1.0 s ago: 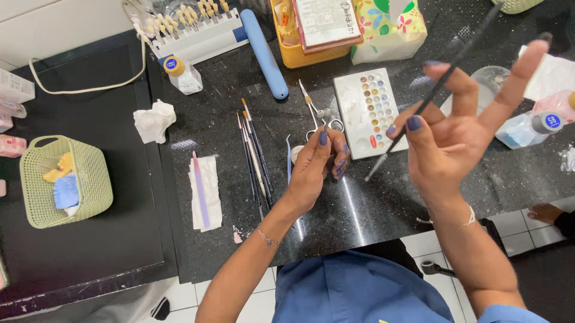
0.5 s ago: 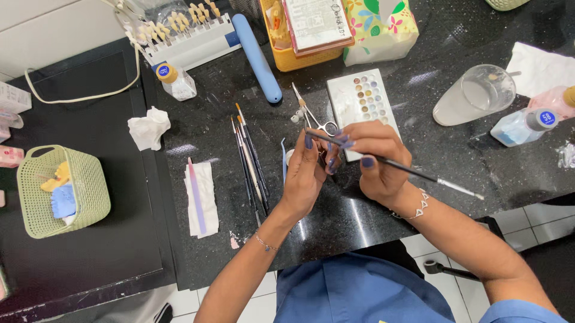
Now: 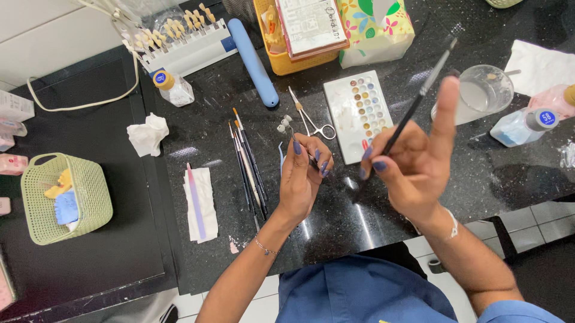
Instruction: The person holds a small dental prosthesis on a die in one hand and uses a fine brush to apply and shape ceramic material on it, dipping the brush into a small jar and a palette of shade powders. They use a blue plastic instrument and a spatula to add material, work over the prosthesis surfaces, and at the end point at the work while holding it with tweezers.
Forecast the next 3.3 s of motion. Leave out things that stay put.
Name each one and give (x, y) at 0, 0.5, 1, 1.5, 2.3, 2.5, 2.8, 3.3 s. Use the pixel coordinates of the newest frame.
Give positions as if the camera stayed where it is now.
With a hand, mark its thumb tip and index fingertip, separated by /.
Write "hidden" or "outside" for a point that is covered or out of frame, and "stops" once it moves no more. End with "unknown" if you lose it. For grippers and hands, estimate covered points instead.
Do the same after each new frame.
long black fine-tipped brush: (405, 119) (347, 213) (334, 211) (320, 212) (316, 210) stops
small dental prosthesis clamped in tweezers: (285, 124) (272, 139) (274, 140) (259, 147) stops
left hand: (298, 145)/(312, 156) (293, 154)/(306, 162) (297, 156)/(308, 164) (288, 160)/(299, 166) stops
right hand: (401, 168)/(389, 148) (343, 212)/(336, 192) (330, 207)/(320, 192) (316, 205)/(305, 192) (313, 205)/(302, 193) stops

